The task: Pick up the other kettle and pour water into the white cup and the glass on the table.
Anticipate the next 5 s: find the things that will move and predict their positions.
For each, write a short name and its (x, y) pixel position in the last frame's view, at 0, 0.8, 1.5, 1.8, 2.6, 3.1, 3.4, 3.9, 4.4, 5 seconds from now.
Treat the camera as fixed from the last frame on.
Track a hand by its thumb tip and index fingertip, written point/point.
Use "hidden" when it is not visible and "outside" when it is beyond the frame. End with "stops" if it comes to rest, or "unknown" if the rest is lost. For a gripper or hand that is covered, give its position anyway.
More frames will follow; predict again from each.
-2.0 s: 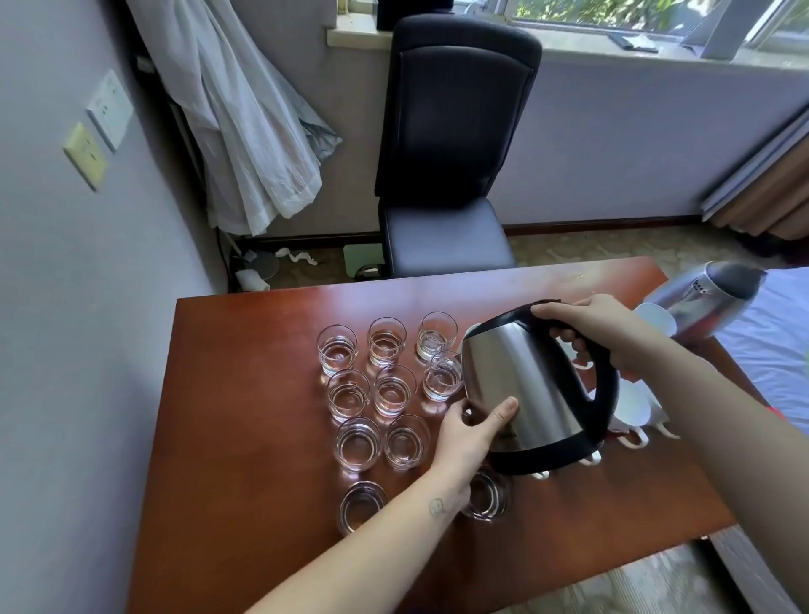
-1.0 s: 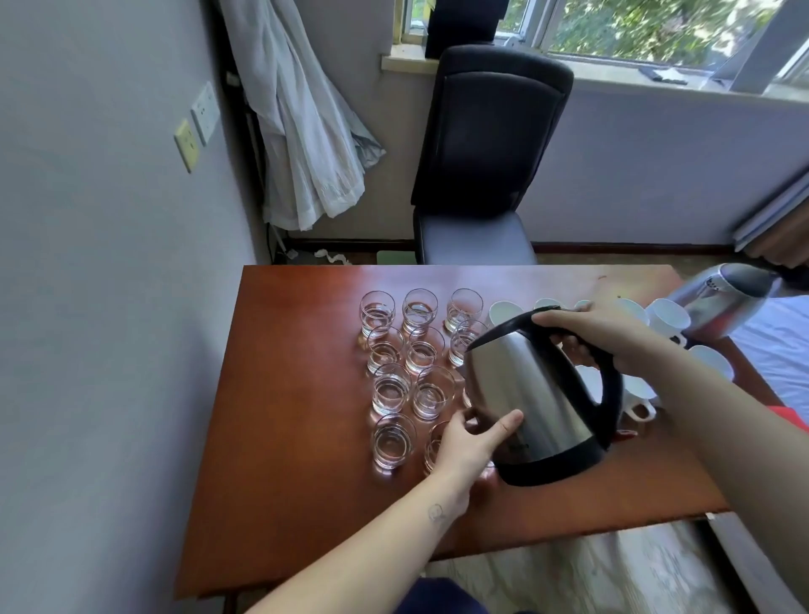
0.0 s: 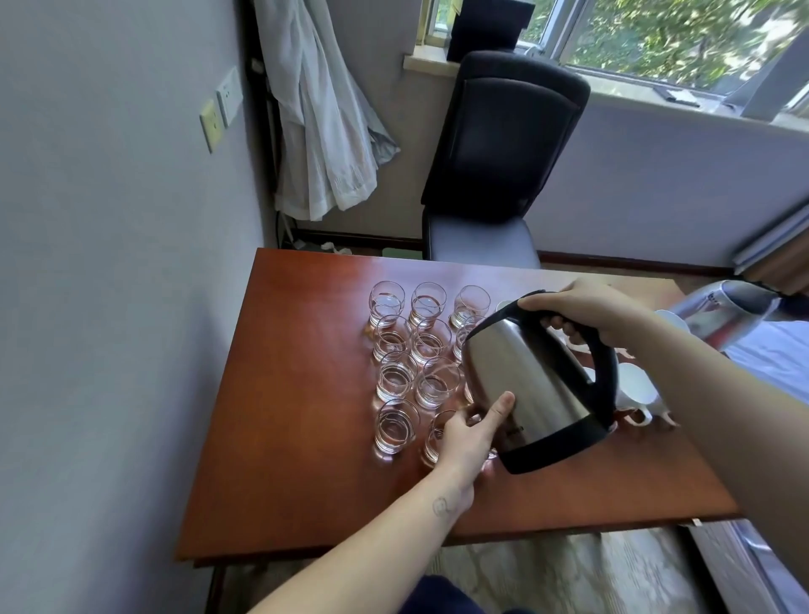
steel kettle with black handle: (535, 384) (538, 381) (539, 386) (550, 362) (557, 293) (549, 287) (546, 285) (546, 283) (546, 283) (560, 303)
left hand: (518, 396)/(502, 405) (519, 394)/(503, 405) (530, 404)/(498, 398) (536, 378)/(506, 369) (542, 303)/(526, 319) (532, 294)/(523, 307) (531, 287)/(522, 309) (527, 284)/(522, 312) (527, 284)/(521, 312) (542, 310)/(522, 315)
right hand: (519, 305)/(542, 324) (519, 304)/(544, 322) (541, 311)/(558, 335) (563, 290)/(576, 312) (560, 234)/(572, 249) (544, 234)/(556, 240) (537, 233)/(550, 239) (532, 232)/(546, 235) (532, 231)/(546, 236) (566, 246)/(573, 259)

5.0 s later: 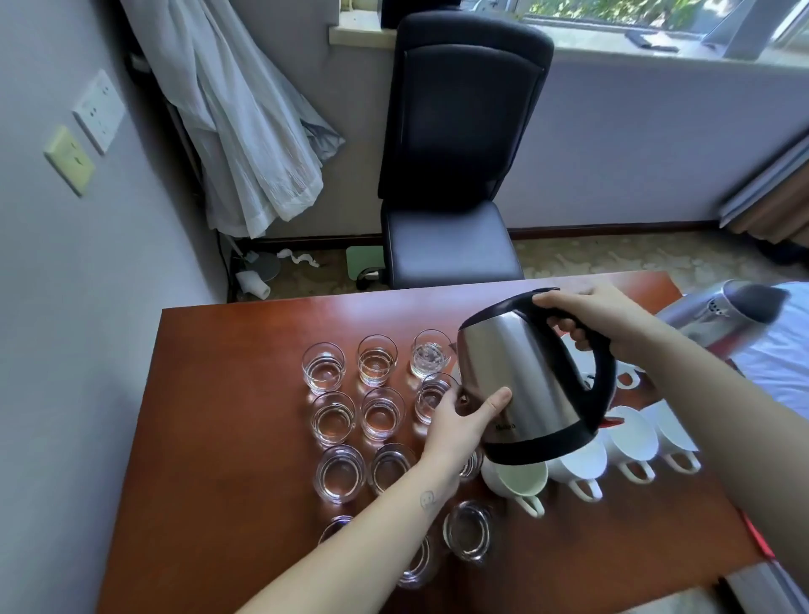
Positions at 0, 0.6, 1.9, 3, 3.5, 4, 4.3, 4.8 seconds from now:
steel kettle with black handle: (531, 377) (558, 459) outside outside outside outside outside outside
left hand: (509, 393)/(487, 386) (539, 485)/(503, 453) outside/(521, 610) outside outside outside outside outside/(788, 374)
right hand: (532, 300)/(543, 315) (594, 374)/(604, 401) (622, 534)/(633, 562) outside outside outside outside outside

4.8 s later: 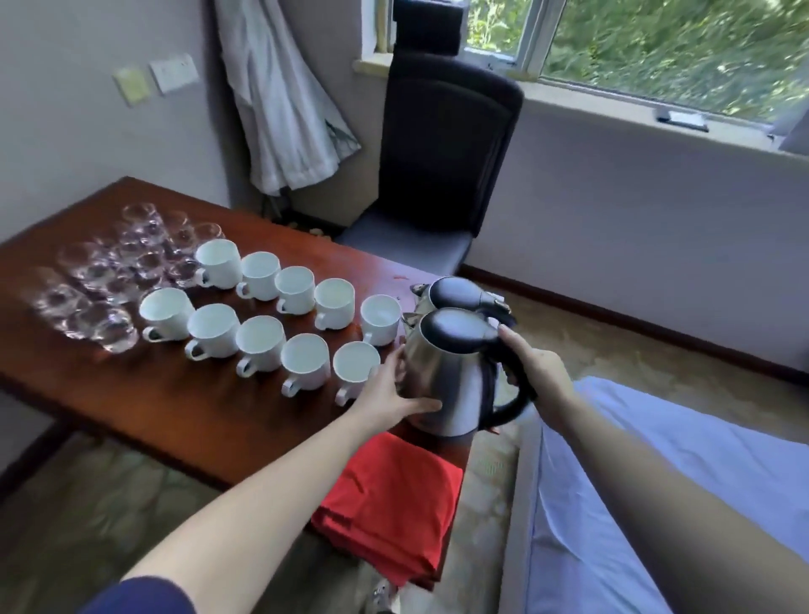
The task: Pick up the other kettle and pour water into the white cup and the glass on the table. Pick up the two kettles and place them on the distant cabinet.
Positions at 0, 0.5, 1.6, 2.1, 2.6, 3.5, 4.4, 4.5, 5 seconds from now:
steel kettle with black handle: (455, 372) (443, 372) (450, 379) (447, 377) (472, 339) outside hidden hidden hidden
steel kettle with black handle: (455, 301) (455, 301) (455, 317) (461, 323) (478, 281) (160, 417) hidden hidden hidden
left hand: (438, 410)/(410, 350) (447, 405)/(397, 363) (460, 375)/(467, 407) (483, 383)/(478, 393) (480, 348)/(480, 345) outside unknown
right hand: (496, 326)/(500, 361) (487, 344)/(483, 365) (506, 337)/(497, 323) (495, 358)/(502, 351) (520, 300)/(525, 299) (253, 403)/(272, 406) unknown

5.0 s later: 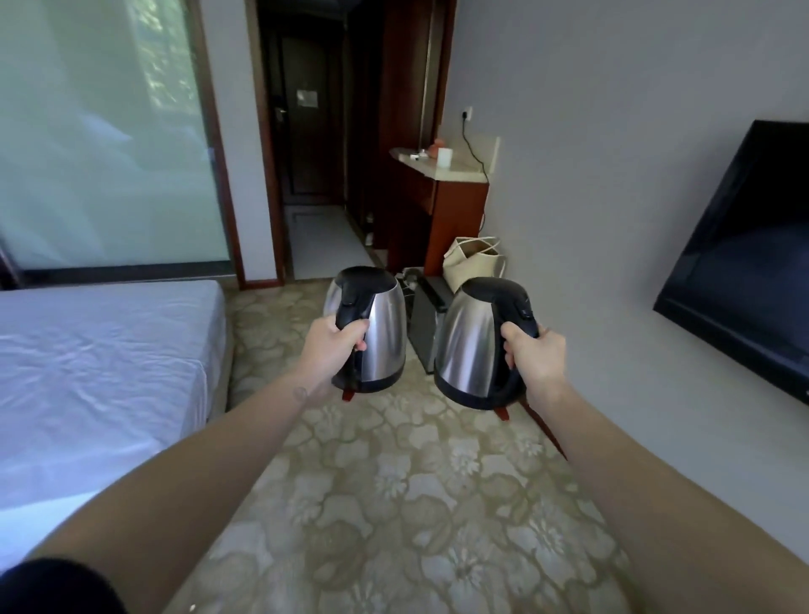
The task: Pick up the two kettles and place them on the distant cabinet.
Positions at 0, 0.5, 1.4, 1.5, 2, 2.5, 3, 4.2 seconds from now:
steel kettle with black handle: (365, 329) (341, 245) (364, 192) (366, 188) (387, 156) (414, 137) (424, 141) (431, 144)
steel kettle with black handle: (484, 343) (410, 249) (406, 192) (406, 189) (416, 162) (435, 143) stops
left hand: (363, 325)/(360, 339) (339, 244)/(338, 252) (364, 190)/(363, 193) (366, 187)/(365, 190) (385, 156)/(382, 159) (413, 137)/(410, 139) (427, 140)/(424, 142) (433, 141)/(433, 143)
right hand: (506, 335)/(516, 343) (424, 246)/(426, 248) (413, 189)/(413, 190) (412, 187)/(412, 188) (424, 161)/(423, 161) (443, 141)/(442, 140) stops

